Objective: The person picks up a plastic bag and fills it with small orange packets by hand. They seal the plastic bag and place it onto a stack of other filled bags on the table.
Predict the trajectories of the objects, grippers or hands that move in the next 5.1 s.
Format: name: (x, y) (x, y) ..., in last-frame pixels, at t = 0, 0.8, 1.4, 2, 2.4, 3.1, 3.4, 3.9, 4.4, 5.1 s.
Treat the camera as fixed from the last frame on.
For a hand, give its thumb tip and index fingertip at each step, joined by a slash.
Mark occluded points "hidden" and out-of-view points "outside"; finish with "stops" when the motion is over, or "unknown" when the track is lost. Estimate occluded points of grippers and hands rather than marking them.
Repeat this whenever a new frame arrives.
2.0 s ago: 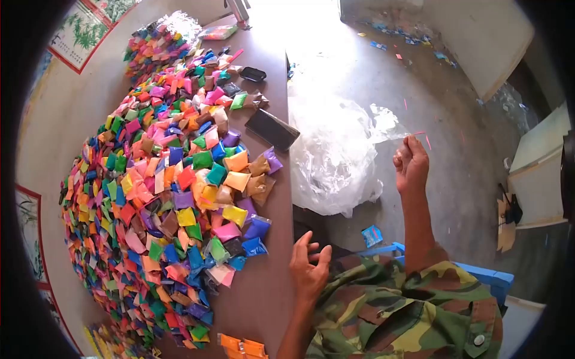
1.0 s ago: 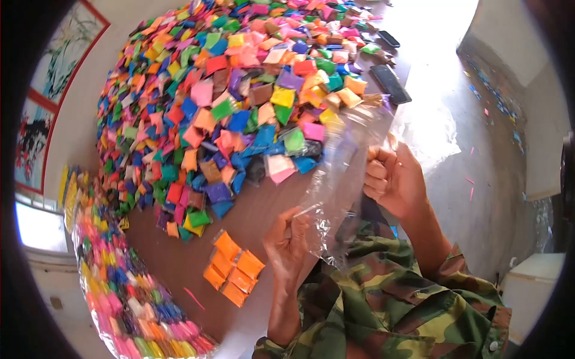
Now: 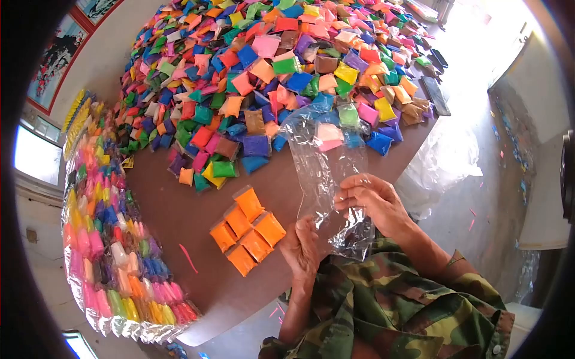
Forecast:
clear plastic bag: (331, 180) (329, 175) (328, 219) (332, 213) (347, 200) (349, 193) (350, 192) (352, 194) (346, 197) (342, 194)
left hand: (298, 221)/(310, 221) (307, 223)/(306, 211) (290, 221)/(294, 212) (307, 232)/(305, 227) (312, 242)/(319, 228) (307, 208)/(304, 198) (309, 212)/(311, 204) (310, 216)/(311, 208) (290, 208)/(289, 199) (292, 202)/(288, 195)
right hand: (356, 186)/(341, 184) (363, 208)/(338, 194) (353, 263)/(330, 236) (333, 222)/(318, 196) (338, 206)/(323, 181) (330, 218)/(317, 198) (323, 217)/(308, 195) (318, 215)/(301, 190) (329, 230)/(318, 215) (387, 176)/(389, 156)

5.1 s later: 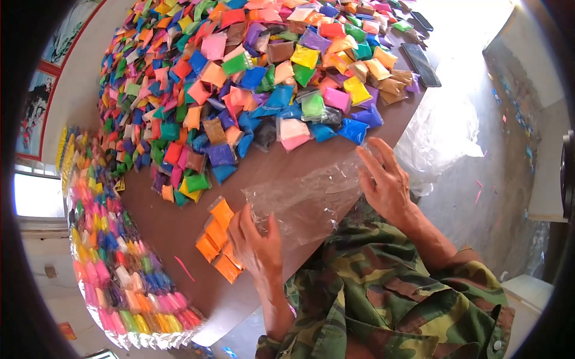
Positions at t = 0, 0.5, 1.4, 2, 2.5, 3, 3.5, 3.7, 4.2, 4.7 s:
clear plastic bag: (307, 201) (304, 191) (312, 195) (310, 195) (317, 185) (322, 184) (319, 191) (315, 191) (292, 193) (291, 188)
left hand: (256, 216)/(249, 210) (349, 187)/(345, 167) (360, 179)/(362, 156) (364, 175)/(363, 160) (332, 190)/(319, 167) (316, 189)/(297, 170) (305, 181)/(276, 166) (303, 180)/(281, 165) (337, 200)/(328, 180) (320, 209)/(309, 195)
right hand: (363, 172)/(361, 150) (361, 178)/(357, 161) (376, 171)/(382, 145) (378, 170)/(383, 147) (382, 173)/(381, 146) (368, 182)/(368, 149) (352, 173)/(352, 159) (353, 171)/(351, 158) (348, 173)/(346, 160) (355, 178)/(352, 161)

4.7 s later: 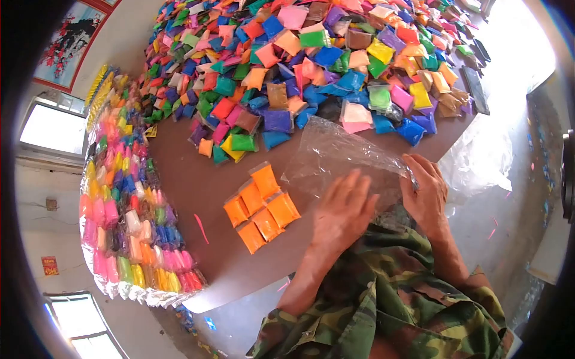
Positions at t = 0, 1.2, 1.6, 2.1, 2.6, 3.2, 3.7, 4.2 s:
clear plastic bag: (344, 169) (341, 180) stops
small orange packet: (264, 180) (377, 184) (394, 183) (396, 185) stops
small orange packet: hidden (267, 177) (267, 177) (267, 177) (267, 177) (271, 183) (289, 195) (388, 182)
left hand: (371, 195)/(365, 178) (374, 194)/(365, 189) (389, 196)/(387, 188) (395, 196)/(393, 186) (396, 200)/(396, 187) (268, 172)/(263, 158) (270, 202)/(268, 198) (379, 194)/(377, 187)
right hand: (407, 175)/(408, 158) (390, 180)/(397, 159) (408, 176)/(404, 164) (404, 176)/(399, 168) stops

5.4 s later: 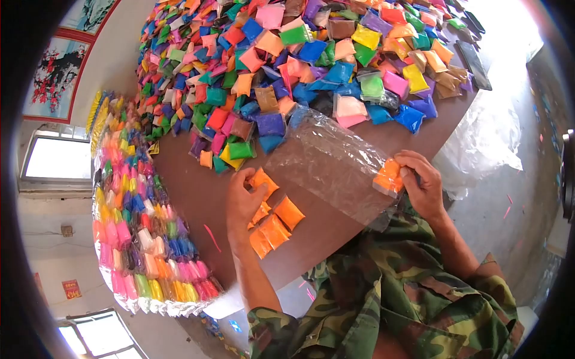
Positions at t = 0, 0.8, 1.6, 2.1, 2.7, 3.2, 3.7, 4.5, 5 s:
clear plastic bag: (334, 166) (338, 163) (333, 158) (337, 164) (340, 158) (343, 157) (340, 163) (343, 161) (344, 155)
small orange packet: (263, 183) (378, 172) (384, 168) (380, 171) (385, 169) (388, 173) (379, 173) (383, 174) (387, 175)
small orange packet: (288, 213) (288, 213) (288, 213) (292, 212) (366, 167) (381, 162) (373, 167) (374, 168) (381, 169)
small orange packet: hidden (277, 229) (277, 229) (277, 229) (277, 229) (277, 229) (278, 225) (319, 197) (369, 158)
left hand: (262, 185)/(253, 170) (371, 182)/(365, 176) (372, 185)/(372, 169) (288, 215)/(279, 197) (358, 178)/(354, 169) (372, 179)/(371, 169) (290, 214)/(280, 207) (310, 208)/(301, 200) (359, 172)/(356, 159)
right hand: (406, 170)/(399, 161) (406, 169)/(398, 155) (404, 172)/(396, 153) (405, 171)/(396, 154) (403, 167)/(395, 150) (396, 163)/(388, 147) (397, 160)/(390, 146) (395, 159)/(389, 147) (394, 158)/(386, 143)

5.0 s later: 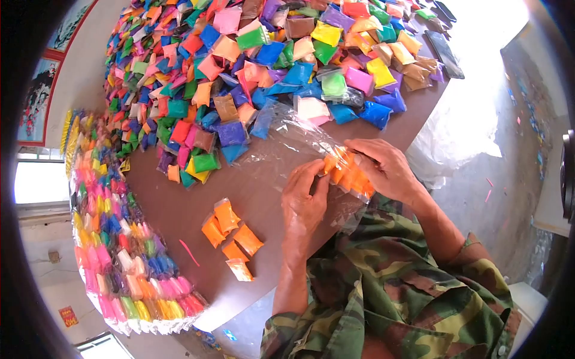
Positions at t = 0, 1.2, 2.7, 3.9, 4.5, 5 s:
small orange packet: (248, 240) (248, 240) (324, 159) (318, 164) (319, 165) (326, 163)
small orange packet: (226, 215) (226, 215) (226, 215) (224, 211) (242, 204) (315, 153)
left hand: (325, 176)/(321, 163) (274, 217)/(265, 205) (318, 168)/(311, 155) (224, 206)/(207, 196) (237, 211)/(231, 205) (308, 163)/(302, 156)
right hand: (360, 159)/(351, 143) (357, 160)/(348, 142) (358, 160)/(351, 143) (353, 153)/(342, 138) (352, 157)/(340, 140) (349, 155)/(338, 135)

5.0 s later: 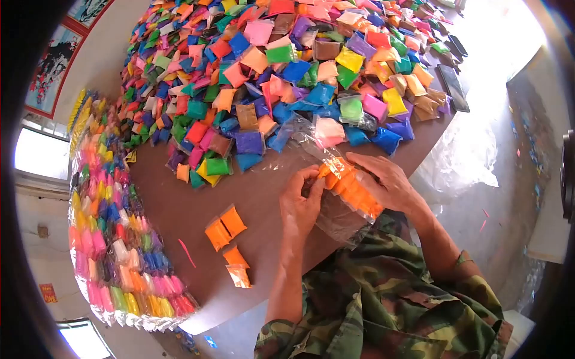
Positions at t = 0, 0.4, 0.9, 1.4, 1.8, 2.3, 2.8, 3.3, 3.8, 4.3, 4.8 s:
small orange packet: (217, 234) (217, 234) (217, 234) (217, 234) (209, 236) (303, 168) (324, 161) (331, 160) (327, 161) stops
small orange packet: hidden hidden hidden hidden (220, 231) (220, 231) (220, 231) (220, 231) (218, 232) (215, 233) (306, 159)
left hand: (320, 179)/(316, 172) (322, 182)/(321, 172) (314, 192)/(311, 173) (210, 235)/(202, 225) (208, 239)/(196, 227) (298, 180)/(290, 172) (316, 173)/(312, 159) (318, 173)/(319, 158) (233, 218)/(224, 205) (211, 231)/(203, 224) (299, 166)/(293, 164)
right hand: (360, 175)/(352, 156) (353, 170)/(344, 152) (352, 172)/(343, 152) (353, 171)/(344, 153) (353, 171)/(344, 154) (354, 172)/(345, 153) (347, 167)/(339, 147) (346, 168)/(337, 145) (346, 167)/(338, 145) (347, 168)/(339, 145) (345, 165)/(335, 141)

